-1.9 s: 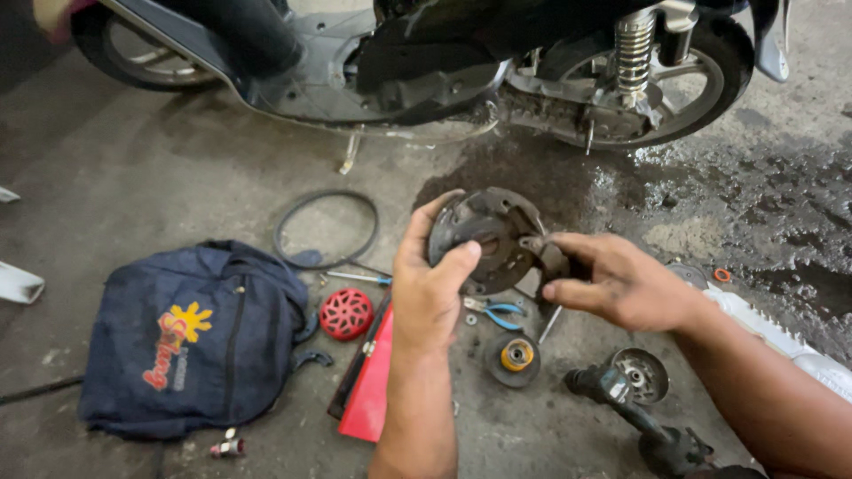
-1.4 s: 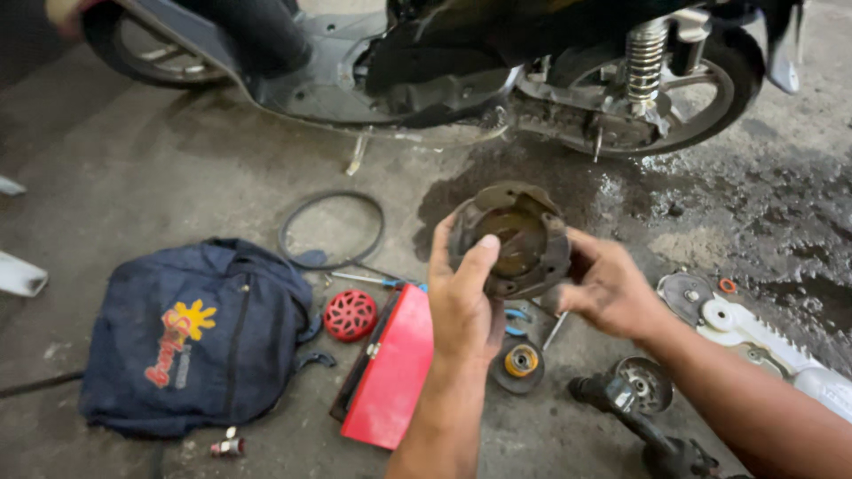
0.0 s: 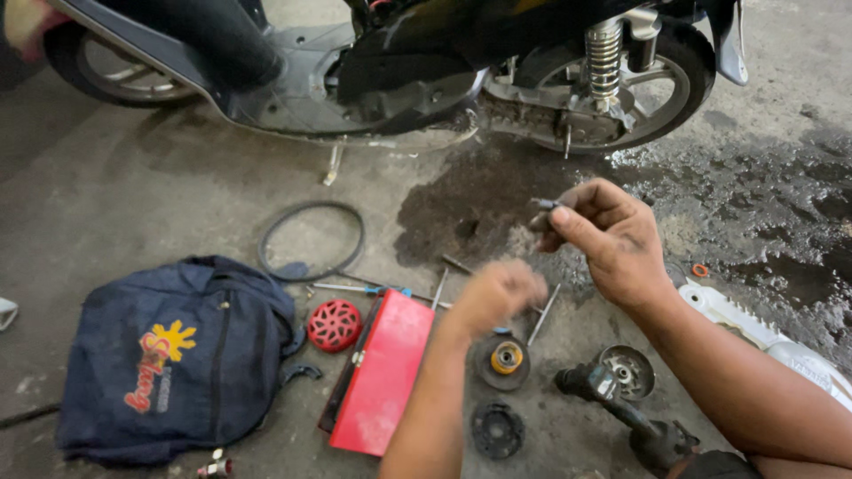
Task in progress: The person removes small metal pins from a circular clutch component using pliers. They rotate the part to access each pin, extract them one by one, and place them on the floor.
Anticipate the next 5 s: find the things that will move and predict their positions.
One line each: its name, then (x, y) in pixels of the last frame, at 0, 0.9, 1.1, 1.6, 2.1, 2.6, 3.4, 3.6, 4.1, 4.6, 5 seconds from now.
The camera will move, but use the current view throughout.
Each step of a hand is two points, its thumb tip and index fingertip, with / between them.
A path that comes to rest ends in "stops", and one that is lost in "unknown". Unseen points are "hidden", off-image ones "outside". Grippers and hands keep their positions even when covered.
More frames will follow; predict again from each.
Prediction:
curved dark clutch shoe: (546, 216) (525, 259) (523, 258) (544, 233) (526, 237) (523, 235) (523, 236) (520, 237) (518, 242) (526, 246) (535, 250)
left hand: (549, 286)/(541, 294) (508, 258)/(507, 261) (503, 258)/(503, 260) (524, 249)/(510, 231) (522, 252)/(510, 230) (519, 247)/(511, 227) (519, 247)/(513, 222) (512, 248)/(505, 226) (515, 253)/(508, 231) (511, 247)/(516, 240) (522, 249)/(526, 244)
right hand: (559, 215)/(558, 212) (544, 262)/(547, 265) (543, 263)/(545, 266) (550, 242)/(567, 232) (530, 257)/(540, 243) (533, 252)/(538, 243) (550, 242)/(533, 241) (558, 238)/(531, 236) (549, 245)/(540, 232) (549, 259)/(531, 241) (563, 246)/(548, 239)

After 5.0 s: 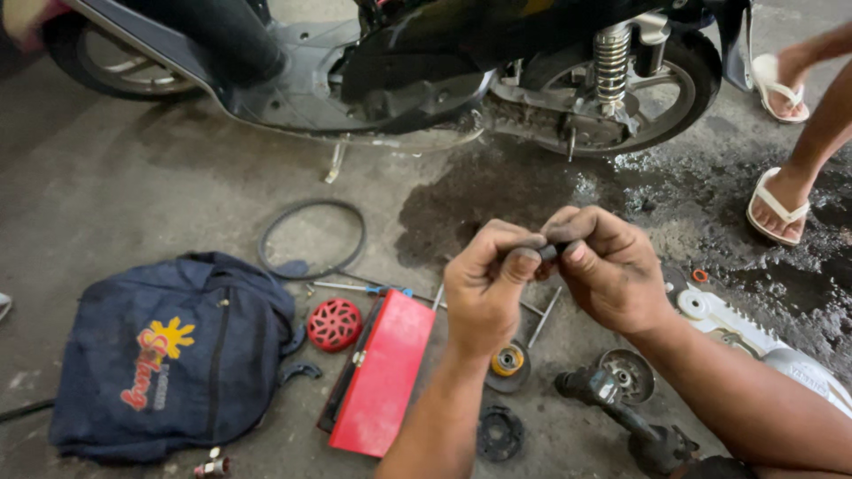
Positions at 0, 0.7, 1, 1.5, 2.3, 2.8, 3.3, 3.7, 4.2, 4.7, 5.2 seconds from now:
round dark clutch plate: (498, 432) (498, 432) (498, 432) (498, 432) (498, 432) (498, 432) (498, 432) (500, 431) (501, 429) (474, 395) (488, 255)
curved dark clutch shoe: (547, 253) (543, 256) (542, 255) (530, 253) (506, 248) (494, 324) (497, 311) (488, 317) (497, 323) (501, 337) (519, 245)
left hand: (535, 252)/(538, 247) (519, 258)/(534, 249) (527, 251)/(535, 245) (512, 239)/(510, 242) (492, 252)/(492, 244) (454, 335)/(445, 336) (456, 337)/(446, 340) (497, 422)/(481, 404) (488, 410)/(489, 403) (471, 387)/(462, 372) (404, 221)/(428, 190)
right hand: (575, 249)/(560, 242) (573, 257)/(563, 249) (569, 257)/(561, 245) (549, 264)/(550, 253) (510, 259)/(513, 243) (481, 341)/(481, 326) (487, 323)/(486, 312) (477, 333)/(477, 320) (489, 341)/(491, 327) (486, 359)/(495, 339) (511, 259)/(497, 239)

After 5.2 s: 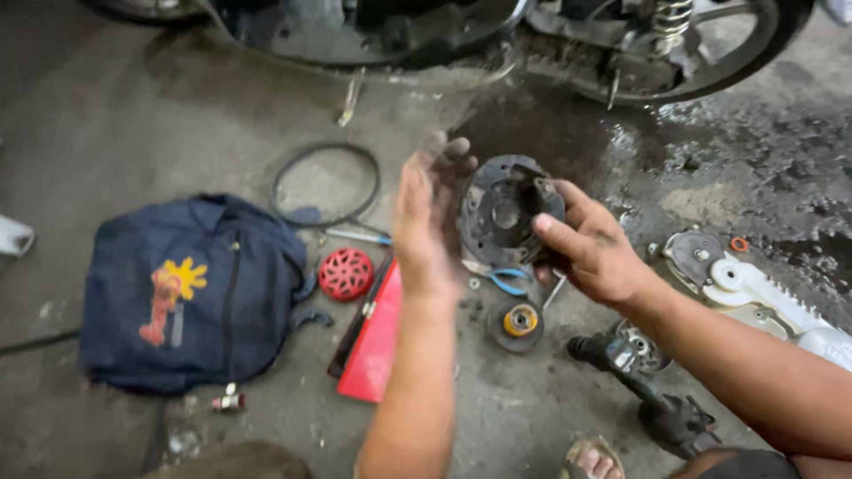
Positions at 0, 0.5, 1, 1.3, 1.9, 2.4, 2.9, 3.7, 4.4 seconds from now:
round dark clutch plate: (509, 213) (517, 217) (517, 221) (521, 224) (519, 223) (513, 220) (517, 221) stops
curved dark clutch shoe: (546, 202) (561, 217) (555, 226) (551, 227) (549, 227) (552, 231) (554, 238) (557, 240) (562, 240)
left hand: (414, 168)/(445, 133) (487, 202)/(476, 159) (481, 209)/(473, 164) (488, 220)/(468, 156) (457, 214)/(467, 156) (440, 202)/(461, 150) (459, 200)/(469, 152) (445, 188)/(468, 156) (454, 191)/(455, 157)
right hand: (535, 218)/(520, 194) (555, 244)/(537, 191) (551, 250)/(525, 194) (555, 245)/(512, 206) (555, 243)/(510, 206) (547, 261)/(512, 212) (530, 289)/(524, 195) (530, 293)/(533, 190) (532, 296)/(541, 183)

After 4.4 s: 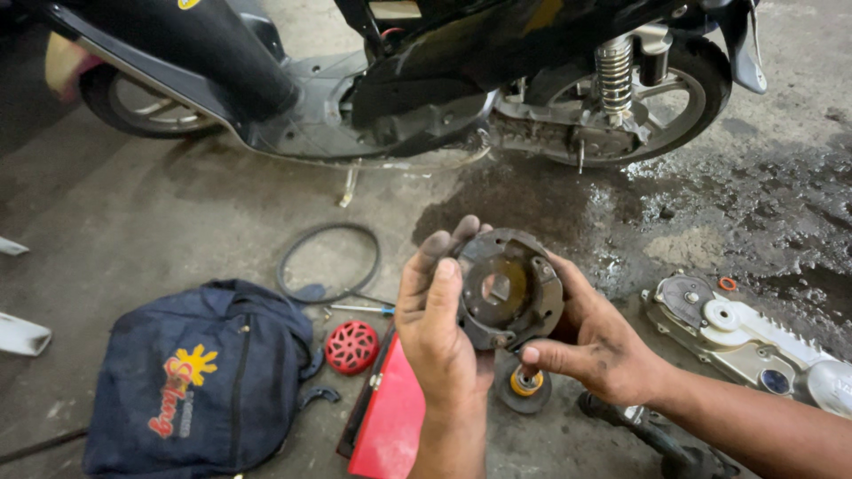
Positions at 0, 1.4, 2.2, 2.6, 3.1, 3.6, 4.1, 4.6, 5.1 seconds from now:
round dark clutch plate: (503, 289) (473, 320) (482, 334) (483, 339) (488, 326) (497, 376) (495, 359) stops
left hand: (445, 266)/(442, 238) (479, 253)/(503, 277) (490, 253)/(517, 289) (493, 253)/(518, 295) (477, 251)/(512, 276) (509, 340)/(478, 338) (500, 361)/(494, 351) (493, 350)/(483, 341) (487, 348)/(474, 339)
right hand: (526, 354)/(521, 250) (509, 379)/(491, 350) (530, 395)/(517, 382) (525, 397)/(517, 382) (506, 392)/(505, 345) (499, 389)/(486, 370) (532, 396)/(531, 370) (526, 383)/(531, 374) (521, 390)/(530, 378)

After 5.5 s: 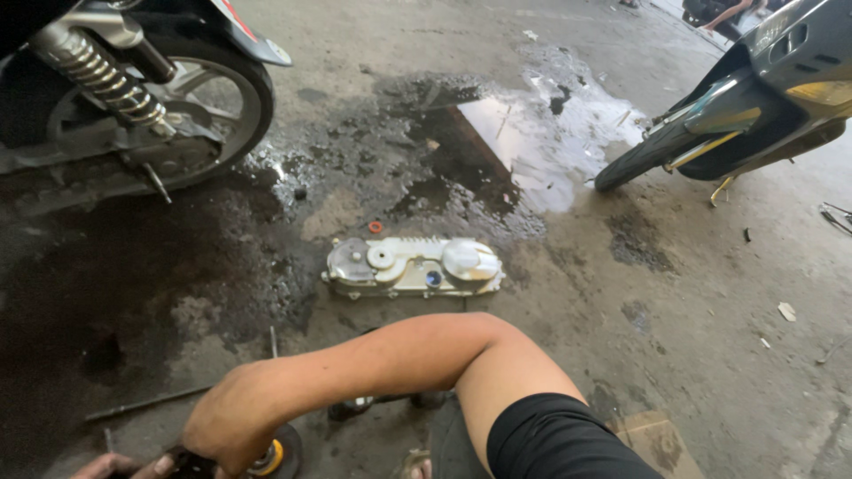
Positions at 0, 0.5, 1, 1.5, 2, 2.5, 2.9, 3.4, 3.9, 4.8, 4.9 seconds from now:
round dark clutch plate: (186, 466) (152, 468) (74, 458) (5, 475) outside outside outside outside outside outside outside
curved dark clutch shoe: hidden hidden hidden hidden (22, 434) (39, 421) (47, 432) (78, 392) (80, 431) outside outside
blue-handled needle-nose pliers: hidden hidden (181, 442) (181, 442) (181, 442) (181, 442) (181, 442) (181, 442) (168, 429) outside outside
left hand: (186, 446)/(158, 455) (139, 439)/(118, 456) outside/(7, 419) outside outside outside outside outside outside outside outside
right hand: outside/(230, 456) outside/(191, 437) (103, 434)/(86, 379) (93, 447)/(52, 371) (72, 457)/(4, 382) (90, 430)/(63, 375) (110, 442)/(65, 390) (104, 403)/(84, 357) (171, 447)/(156, 407) (126, 359)/(115, 377) (136, 379)/(117, 394)

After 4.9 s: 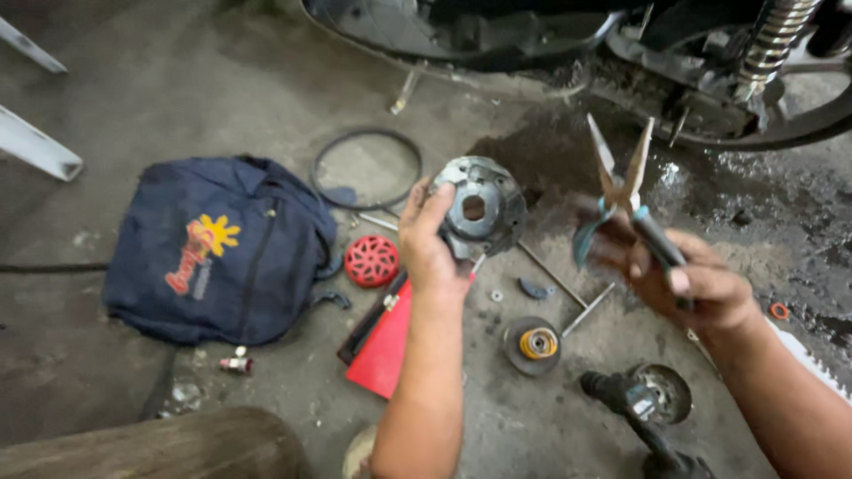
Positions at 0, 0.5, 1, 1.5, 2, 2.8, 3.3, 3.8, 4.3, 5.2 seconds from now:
round dark clutch plate: (475, 208) (458, 199) (460, 213) (462, 213) (466, 213) (474, 214) (467, 215) (478, 216) (492, 239) (491, 362)
blue-handled needle-nose pliers: (623, 206) (606, 235) (613, 235) (611, 237) (609, 241) (612, 254) (619, 249) (619, 253) (600, 264) (566, 327)
left hand: (442, 190)/(442, 174) (431, 183)/(423, 163) (437, 192)/(429, 163) (451, 195)/(436, 164) (473, 202)/(449, 169) (474, 204)/(451, 170) (453, 196)/(440, 167) (488, 207)/(464, 173) (500, 211)/(492, 200) (518, 360)/(498, 338)
right hand: (681, 284)/(641, 275) (603, 297)/(621, 264) (629, 293)/(644, 257) (627, 299)/(640, 262) (626, 307)/(637, 267) (625, 315)/(651, 314) (631, 313)/(645, 285) (630, 316)/(650, 290) (607, 304)/(628, 292) (579, 342)/(571, 321)

